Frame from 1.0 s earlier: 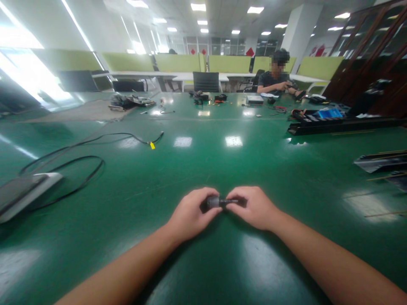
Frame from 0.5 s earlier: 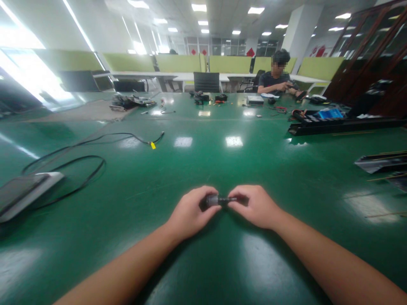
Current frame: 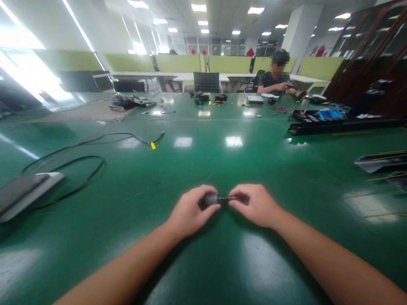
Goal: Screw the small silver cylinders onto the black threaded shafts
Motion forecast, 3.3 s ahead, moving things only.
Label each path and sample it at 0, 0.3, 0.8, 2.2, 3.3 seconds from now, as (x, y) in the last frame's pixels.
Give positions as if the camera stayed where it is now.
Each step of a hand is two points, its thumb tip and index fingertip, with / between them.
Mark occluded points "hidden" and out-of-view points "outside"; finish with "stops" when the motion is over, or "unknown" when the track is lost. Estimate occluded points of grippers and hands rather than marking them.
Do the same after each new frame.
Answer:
right hand: (232, 203)/(229, 201) (233, 202)/(230, 200) (233, 201)/(230, 200) (234, 200)/(231, 199) (236, 193)/(235, 194)

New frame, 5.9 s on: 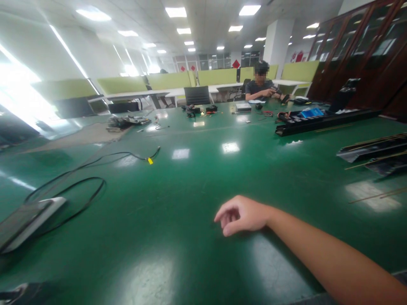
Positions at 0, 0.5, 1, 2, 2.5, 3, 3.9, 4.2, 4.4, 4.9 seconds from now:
silver cylinder with black threaded shaft: hidden hidden (137, 214) (215, 207) stops
right hand: (224, 240)/(215, 224) (225, 239)/(215, 225) (224, 222)/(216, 205) (226, 213)/(219, 202) (221, 213)/(215, 202) (222, 213)/(218, 205) (220, 209)/(217, 207) stops

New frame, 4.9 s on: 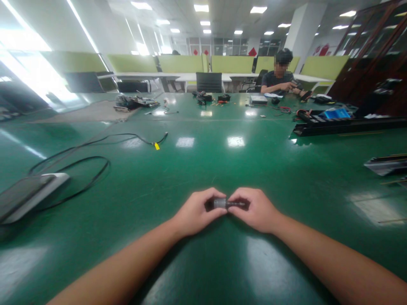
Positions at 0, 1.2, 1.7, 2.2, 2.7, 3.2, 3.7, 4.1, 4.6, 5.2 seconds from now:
right hand: (231, 209)/(228, 207) (232, 209)/(230, 206) (233, 209)/(231, 206) (234, 207)/(232, 205) (235, 206)/(233, 204) (235, 206)/(233, 204) (235, 205)/(234, 203) (236, 204)/(235, 203) stops

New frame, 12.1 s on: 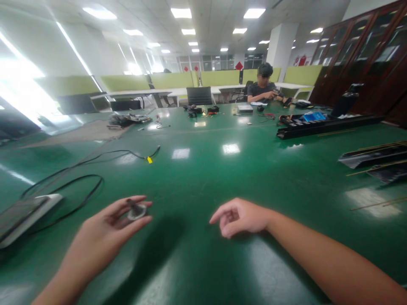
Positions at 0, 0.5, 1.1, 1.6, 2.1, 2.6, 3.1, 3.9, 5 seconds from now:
right hand: (223, 237)/(212, 224) (231, 206)/(219, 192) (225, 211)/(218, 204) (225, 211)/(219, 208) (224, 210)/(220, 209) (224, 211)/(221, 210) stops

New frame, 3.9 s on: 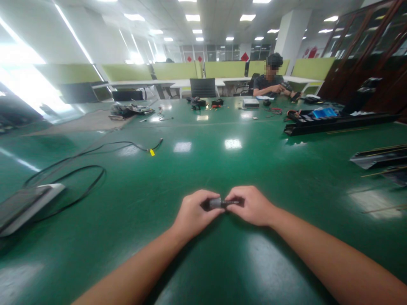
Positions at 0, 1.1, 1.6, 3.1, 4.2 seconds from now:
silver cylinder with black threaded shaft: (219, 202) (219, 202) (218, 201) (215, 198) (213, 196)
left hand: (222, 210)/(219, 199) (220, 208)/(218, 197) (219, 207)/(217, 197) (216, 204)/(214, 193) (215, 203)/(212, 192)

